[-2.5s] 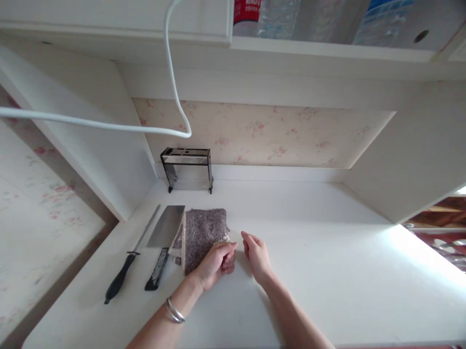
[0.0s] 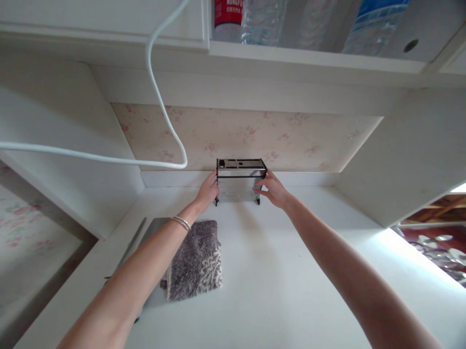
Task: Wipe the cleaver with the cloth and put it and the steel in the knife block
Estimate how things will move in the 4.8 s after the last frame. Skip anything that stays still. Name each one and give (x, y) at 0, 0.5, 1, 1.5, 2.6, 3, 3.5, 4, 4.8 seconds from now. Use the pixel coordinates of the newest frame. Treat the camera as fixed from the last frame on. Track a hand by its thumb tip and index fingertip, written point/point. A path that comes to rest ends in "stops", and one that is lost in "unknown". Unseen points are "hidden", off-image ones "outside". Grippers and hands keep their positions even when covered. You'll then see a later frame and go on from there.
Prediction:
cleaver with black handle: (155, 227) (155, 227) (155, 227) (155, 227) (199, 241) (229, 231) (238, 232) (240, 229) (246, 247)
gray-brown patterned cloth: (195, 260) (195, 260) (195, 260) (190, 273) (246, 232) (257, 232) (255, 249) (249, 249) (273, 237)
left hand: (221, 191)/(222, 170) (219, 189)/(219, 167) (196, 211)/(196, 206) (138, 288)/(136, 284) (208, 276)/(206, 271) (234, 268)/(233, 262) (233, 278)/(234, 270) (228, 281)/(234, 270) (228, 281)/(236, 268)
right hand: (258, 184)/(258, 170) (255, 183)/(256, 166) (235, 225)/(235, 218) (205, 249)/(204, 256) (254, 239)/(251, 226) (266, 241)/(256, 241) (248, 259)/(247, 256) (237, 259)/(240, 249) (266, 237)/(265, 232)

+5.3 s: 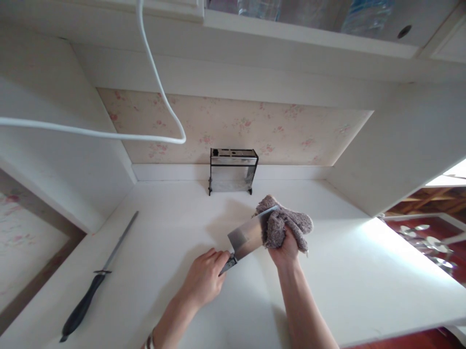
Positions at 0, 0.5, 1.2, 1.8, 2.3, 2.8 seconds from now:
cleaver with black handle: (245, 238) (246, 238) (235, 214) (239, 214) (238, 252) (226, 259)
gray-brown patterned cloth: (284, 225) (294, 223) (247, 235) (247, 237) (271, 227) hidden
left hand: (223, 269)/(231, 259) (223, 268)/(230, 253) (220, 251)/(226, 263) (221, 248)/(224, 260) (220, 261)/(224, 273) (205, 261)/(204, 277)
right hand: (278, 222)/(275, 219) (293, 219)/(289, 213) (237, 248)/(238, 242) (238, 239)/(239, 231) (265, 225)/(263, 219) unknown

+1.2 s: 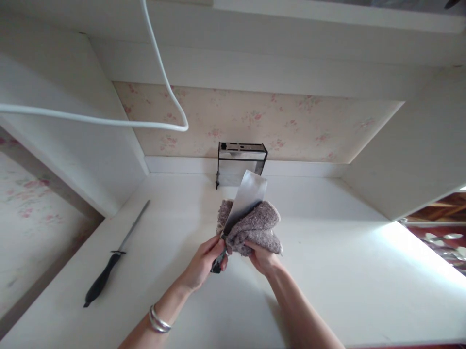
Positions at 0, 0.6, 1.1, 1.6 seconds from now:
cleaver with black handle: (240, 207) (244, 208) (242, 244) (229, 249)
gray-brown patterned cloth: (252, 229) (252, 231) (276, 223) hidden
left hand: (224, 241)/(229, 254) (226, 239)/(228, 251) (224, 251)/(227, 263) (209, 250)/(207, 265)
right hand: (241, 240)/(242, 235) (242, 232)/(244, 225) (271, 220)/(269, 214) unknown

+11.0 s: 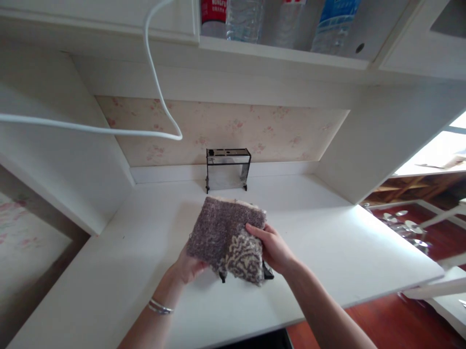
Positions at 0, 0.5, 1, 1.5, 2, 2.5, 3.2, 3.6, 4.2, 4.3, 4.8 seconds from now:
cleaver with black handle: (268, 273) (268, 273) (268, 273) (254, 228) (269, 171) (260, 124) (255, 121) (252, 128) (243, 148) stops
gray-brown patterned cloth: (229, 238) (291, 229) stops
honing steel with black handle: (223, 277) (223, 277) (223, 277) (221, 240) (220, 236) (218, 231) (217, 230) (217, 231) (208, 209) (201, 198) (203, 120)
left hand: (205, 237)/(209, 233) (210, 229)/(217, 231) (213, 243)/(221, 237) (214, 252)/(228, 253) (217, 249)/(226, 251) (221, 248)/(225, 238) (221, 245)/(224, 237) (220, 245)/(225, 236) (205, 221)/(206, 213) (199, 205)/(198, 200) (202, 118)/(198, 124)
right hand: (247, 226)/(244, 226) (302, 237)/(303, 235) (285, 260)/(268, 249) (279, 254)/(268, 256) (287, 175)/(285, 175) (284, 122)/(280, 121) (276, 113)/(272, 115) (268, 116)/(268, 119) (242, 143)/(245, 147) (242, 145)/(245, 148) (249, 148)/(250, 146)

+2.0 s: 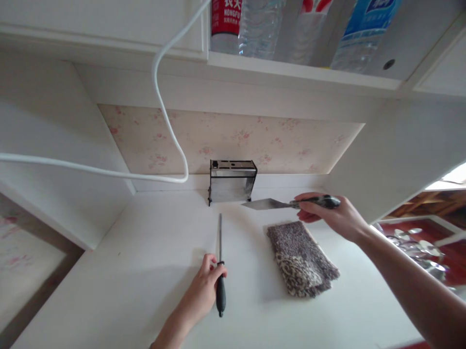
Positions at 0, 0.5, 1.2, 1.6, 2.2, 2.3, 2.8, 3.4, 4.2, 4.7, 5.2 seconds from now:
cleaver with black handle: (280, 204) (271, 149) (265, 142) (261, 147) (249, 165) (250, 165) stops
honing steel with black handle: (221, 264) (219, 258) (218, 257) (218, 257) (209, 235) (202, 223) (206, 143) (223, 127) (234, 160) stops
left hand: (217, 276)/(227, 279) (221, 277)/(227, 264) (222, 274)/(225, 263) (220, 272)/(226, 262) (205, 247)/(206, 237) (199, 229)/(198, 222) (207, 137)/(202, 142) (222, 118)/(218, 121) (240, 154)/(234, 157) (234, 156)/(228, 155) (214, 177)/(216, 177)
right hand: (299, 203)/(296, 200) (297, 143)/(292, 140) (287, 130)/(283, 131) (277, 131)/(278, 135) (248, 157)/(251, 161) (248, 160)/(251, 162) (255, 164)/(256, 161) (270, 216)/(267, 216) (270, 228)/(267, 231) (272, 218)/(269, 220) (255, 175)/(257, 168)

